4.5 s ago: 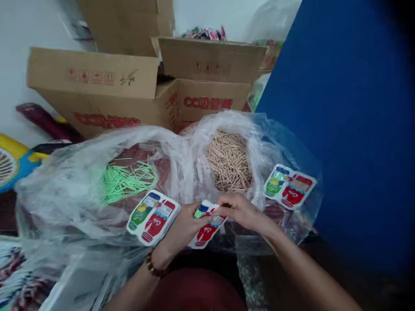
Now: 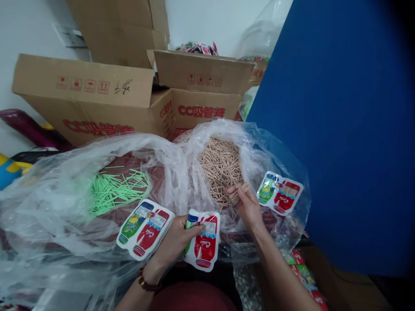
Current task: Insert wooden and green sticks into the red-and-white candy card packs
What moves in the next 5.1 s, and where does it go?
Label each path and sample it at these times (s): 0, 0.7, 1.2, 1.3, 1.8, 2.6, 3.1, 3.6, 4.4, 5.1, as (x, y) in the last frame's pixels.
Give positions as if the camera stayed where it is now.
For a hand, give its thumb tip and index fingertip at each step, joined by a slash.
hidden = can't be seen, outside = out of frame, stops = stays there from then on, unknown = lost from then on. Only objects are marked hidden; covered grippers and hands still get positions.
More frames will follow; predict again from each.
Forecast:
red-and-white cola candy pack: (202, 239) (206, 240) (203, 241) (203, 238) (197, 223) (203, 224) (208, 230) (227, 219) hidden hidden
bunch of wooden sticks: (239, 194) (235, 193) (223, 201) (224, 201) (208, 209) (210, 208) (214, 210) (235, 209) hidden hidden
left hand: (206, 226)/(206, 231) (210, 228)/(211, 230) (210, 229)/(211, 225) (210, 226)/(211, 222) (206, 212)/(206, 213) (207, 216)/(206, 211) (212, 220)/(212, 215) (214, 217)/(213, 210) (159, 219)/(162, 216) (134, 219)/(129, 217)
right hand: (239, 189)/(235, 188) (237, 188)/(235, 186) (221, 201)/(218, 198) (217, 204)/(214, 202) (210, 211)/(204, 197) (207, 218)/(206, 207) (214, 219)/(212, 209) (234, 214)/(232, 206) unknown

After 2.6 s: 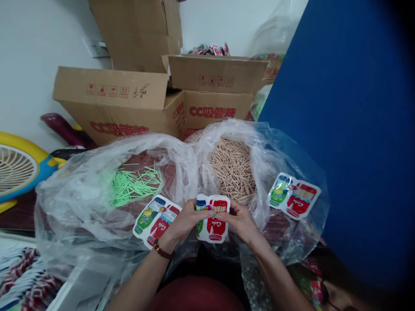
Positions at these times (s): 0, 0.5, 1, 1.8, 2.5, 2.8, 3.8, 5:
red-and-white cola candy pack: (213, 219) (214, 219) (228, 211) hidden hidden hidden hidden hidden
red-and-white cola candy pack: (157, 221) (157, 221) (157, 221) (157, 221) (157, 221) (157, 221) (150, 220) (127, 224)
bunch of wooden sticks: (220, 206) (223, 208) (244, 208) hidden hidden hidden hidden hidden
left hand: (217, 213)/(216, 209) (222, 217)/(221, 213) (224, 214)/(222, 207) (171, 213)/(174, 211) (148, 212)/(144, 209) (145, 212)/(143, 209) (135, 207)/(142, 205) (117, 209)/(121, 213)
right hand: (217, 215)/(216, 204) (223, 216)/(221, 207) (243, 213)/(241, 205) unknown

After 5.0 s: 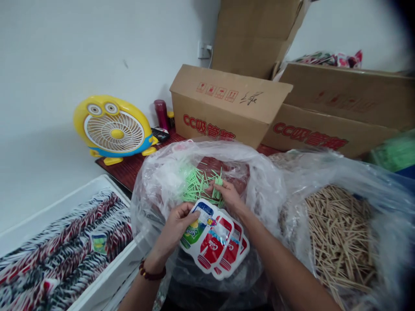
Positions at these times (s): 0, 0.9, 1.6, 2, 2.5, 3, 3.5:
red-and-white cola candy pack: (207, 236) (241, 263) (280, 296) (284, 288) (288, 259) (294, 271) (302, 297)
bunch of green sticks: (217, 187) (253, 218) (309, 246) (299, 246) (276, 251) hidden hidden
left hand: (201, 212)/(199, 216) (242, 230)/(233, 238) (266, 246)/(261, 258) (269, 242)/(265, 251) (274, 246)/(270, 238) (302, 268)/(292, 264) (308, 289)/(299, 293)
right hand: (214, 183)/(212, 183) (250, 225)/(249, 230) (311, 240)/(294, 232) (310, 245)/(291, 221) (310, 267)/(298, 265) (310, 265)/(307, 271) (319, 285)/(319, 297)

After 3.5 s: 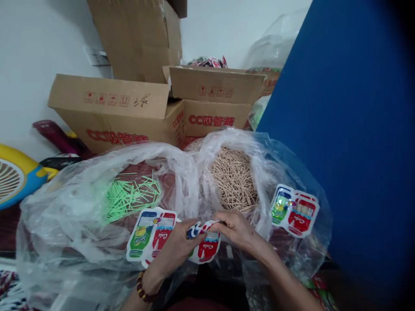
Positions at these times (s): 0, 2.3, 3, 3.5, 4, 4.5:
red-and-white cola candy pack: (203, 241) (203, 245) (204, 247) (204, 249) (206, 249) (212, 254)
bunch of wooden sticks: hidden hidden (249, 203) (249, 221) (254, 207) (247, 209)
left hand: (205, 233)/(202, 240) (206, 237)/(201, 244) (208, 238)/(203, 245) (206, 239)/(201, 246) (209, 240)/(205, 246) (213, 243)/(207, 245)

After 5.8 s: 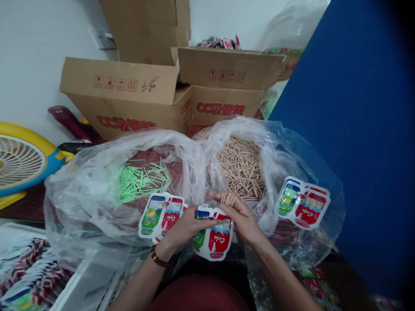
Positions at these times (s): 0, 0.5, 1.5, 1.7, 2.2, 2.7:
red-and-white cola candy pack: (213, 232) (210, 222) (232, 211) (250, 207) (300, 203) (298, 197)
bunch of wooden sticks: (227, 200) (217, 211) (254, 206) (274, 202) hidden hidden
left hand: (219, 223)/(215, 222) (215, 212)/(216, 212) (239, 208)/(237, 207) (248, 211)/(247, 203) (209, 209)/(210, 202) (151, 213)/(144, 213)
right hand: (224, 203)/(219, 198) (222, 209)/(217, 196) (249, 213)/(246, 202) (271, 207)/(270, 199) (311, 203)/(317, 206) (279, 196)/(285, 186)

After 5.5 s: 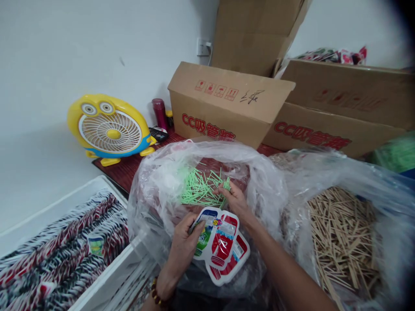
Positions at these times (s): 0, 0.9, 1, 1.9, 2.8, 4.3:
red-and-white cola candy pack: (215, 237) (225, 263) (228, 269) outside (286, 310) (314, 301)
bunch of green sticks: (225, 187) (239, 203) (241, 211) (306, 253) (270, 265) hidden
left hand: (204, 222)/(207, 221) (216, 230)/(212, 235) (220, 233)/(217, 236) (259, 263)/(255, 274) (262, 250)/(261, 254) (299, 284)/(294, 279)
right hand: (220, 189)/(219, 190) (237, 198)/(233, 200) (234, 214)/(232, 220) (311, 244)/(299, 237) (303, 284)/(282, 248) (321, 277)/(319, 285)

